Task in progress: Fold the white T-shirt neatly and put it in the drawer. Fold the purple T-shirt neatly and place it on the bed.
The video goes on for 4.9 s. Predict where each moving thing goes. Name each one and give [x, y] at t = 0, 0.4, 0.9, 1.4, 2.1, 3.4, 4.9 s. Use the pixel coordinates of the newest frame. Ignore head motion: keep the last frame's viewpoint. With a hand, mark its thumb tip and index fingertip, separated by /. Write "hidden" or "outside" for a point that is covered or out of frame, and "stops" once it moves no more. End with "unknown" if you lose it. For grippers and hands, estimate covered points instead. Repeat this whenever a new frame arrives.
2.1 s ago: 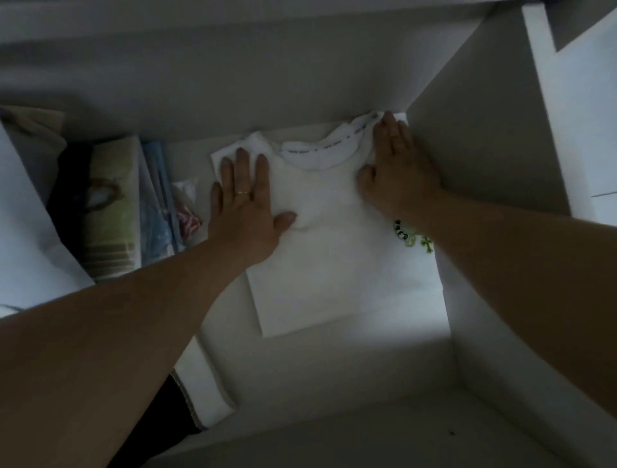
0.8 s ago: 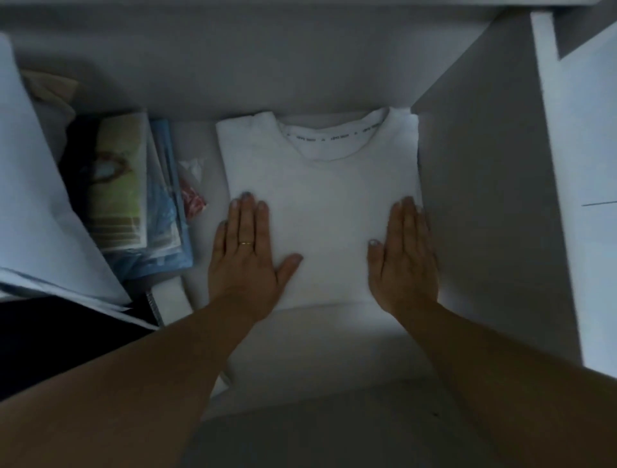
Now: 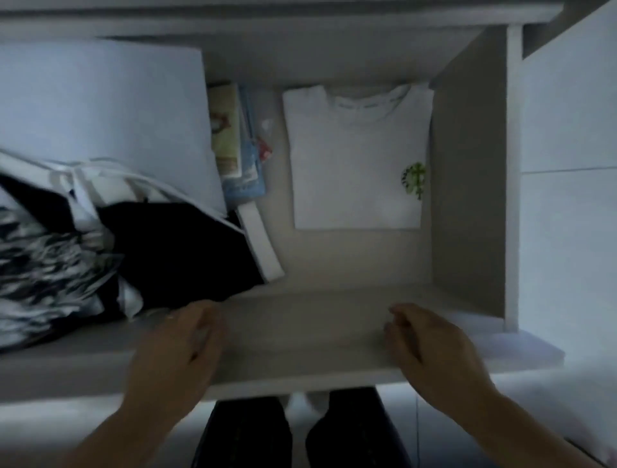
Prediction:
wide white drawer: [265, 232] [246, 207] [220, 120] [109, 80] [109, 80] hidden hidden
left hand: [222, 315]/[222, 309] [190, 336]/[183, 325] [168, 148]/[148, 146] [152, 124]/[117, 79] unknown
right hand: [388, 317]/[385, 308] [400, 307]/[394, 303] [391, 122]/[405, 130] [323, 119]/[343, 67] unknown

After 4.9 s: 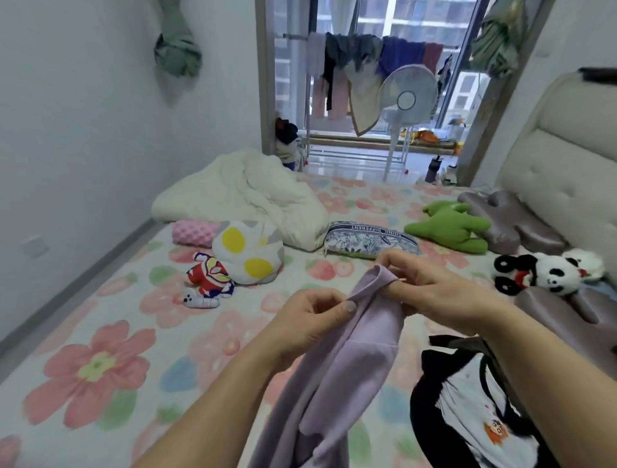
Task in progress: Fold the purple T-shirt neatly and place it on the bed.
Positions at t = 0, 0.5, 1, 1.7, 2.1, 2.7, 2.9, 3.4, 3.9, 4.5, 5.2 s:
purple T-shirt: [333, 386] [314, 302] [305, 266] [319, 278] [305, 282] [260, 264] [268, 278] [300, 278] [307, 273] [301, 277] [269, 290]
left hand: [354, 306]/[357, 315] [312, 241]/[297, 238] [212, 204]/[191, 204] [286, 191]/[296, 193] [311, 185]/[307, 186] [275, 147]/[251, 149] [249, 182]/[239, 166] [217, 190]/[240, 188] [223, 171]/[215, 171] [189, 170]/[184, 182] [164, 181]/[160, 191]
right hand: [376, 289]/[374, 288] [331, 199]/[330, 202] [356, 148]/[352, 149] [326, 175]/[332, 195] [322, 207]/[298, 188] [283, 271]/[282, 255] [308, 249]/[304, 251] [374, 225]/[383, 225] [409, 218]/[404, 204] [387, 223]/[394, 220] [408, 231]/[397, 224]

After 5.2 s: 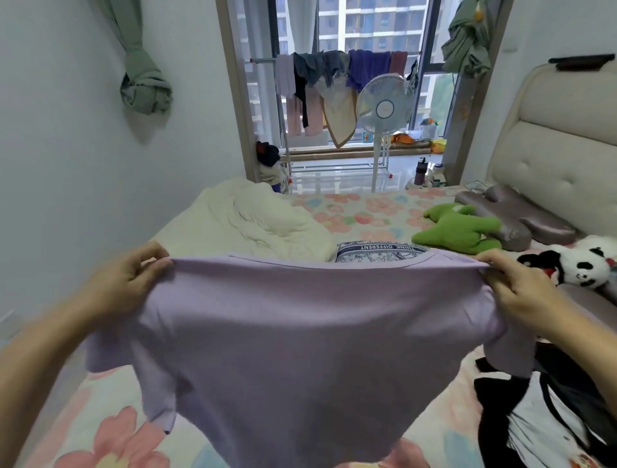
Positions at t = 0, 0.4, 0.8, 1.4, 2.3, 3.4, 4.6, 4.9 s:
purple T-shirt: [313, 362] [317, 376] [326, 452] outside [334, 429] [335, 456] [325, 441] [325, 441]
left hand: [174, 259]/[170, 274] [197, 306]/[191, 306] [277, 382]/[269, 358] outside [275, 337]/[260, 332] outside [244, 437]/[220, 424] [245, 439]/[230, 445]
right hand: [484, 275]/[466, 266] [445, 311]/[441, 305] [385, 379]/[394, 362] outside [388, 336]/[399, 335] outside [384, 430]/[401, 424] [272, 378]/[271, 363]

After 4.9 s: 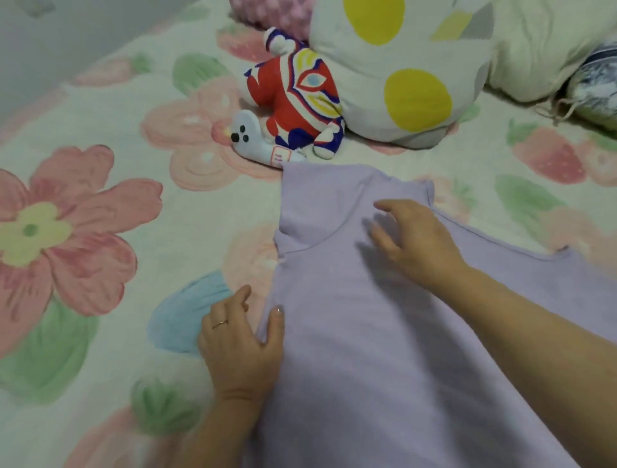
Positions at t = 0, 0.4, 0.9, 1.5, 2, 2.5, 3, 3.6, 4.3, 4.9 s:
purple T-shirt: [410, 357] [409, 344] [475, 378] [465, 409] [451, 450] [463, 457] [478, 449] [461, 406] [486, 408] [483, 395]
left hand: [278, 306]/[250, 294] [277, 303]/[257, 298] [332, 422]/[347, 401] unknown
right hand: [369, 225]/[374, 198] [310, 183]/[314, 142] [478, 212]/[460, 207] [482, 238]/[511, 222] [424, 278]/[437, 299] [463, 319]/[485, 311] [363, 288]/[365, 245] [397, 181]/[409, 179] [429, 280]/[430, 243] outside

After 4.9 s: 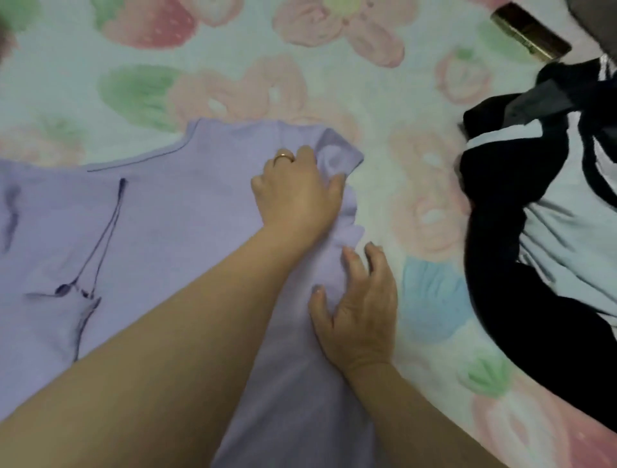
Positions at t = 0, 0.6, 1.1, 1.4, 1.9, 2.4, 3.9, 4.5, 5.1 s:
purple T-shirt: [193, 323] [214, 358] [157, 453] outside [111, 465] [142, 415] [49, 331] [120, 265] outside
left hand: [340, 170]/[308, 162] [235, 147]/[245, 158] [168, 224]/[170, 163] [162, 221]/[150, 159] [77, 279]/[42, 221] outside outside [23, 312]/outside [230, 453]/[185, 394]
right hand: [323, 281]/[349, 245] [325, 317]/[368, 263] outside outside outside/[209, 434] outside [171, 223]/[169, 234] [205, 252]/[228, 238] [276, 432]/[270, 398]

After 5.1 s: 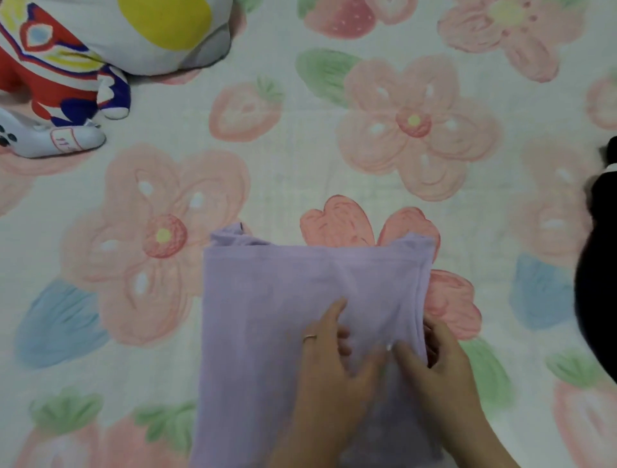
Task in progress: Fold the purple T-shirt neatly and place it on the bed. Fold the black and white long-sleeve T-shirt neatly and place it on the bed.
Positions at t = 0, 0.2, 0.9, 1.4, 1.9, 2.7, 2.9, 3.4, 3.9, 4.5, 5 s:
purple T-shirt: [313, 352] [299, 351] [280, 341] [277, 338] [281, 340] outside outside outside hidden hidden hidden
black and white long-sleeve T-shirt: [600, 280] [600, 280] [600, 280] [600, 280] [600, 280] [600, 280] [600, 280] [600, 280] [600, 280] [600, 280] outside
left hand: [381, 337]/[344, 295] [398, 314]/[374, 302] [196, 324]/[183, 280] [176, 399]/[168, 419] [184, 407]/[168, 421] outside outside outside unknown
right hand: [392, 346]/[397, 319] [359, 394]/[350, 352] [346, 327]/[371, 296] [371, 383]/[392, 403] [390, 397]/[405, 402] [55, 238]/[31, 220] outside [18, 281]/[8, 233] [488, 318]/[503, 294] [539, 352]/[551, 318] [551, 355]/[553, 324]

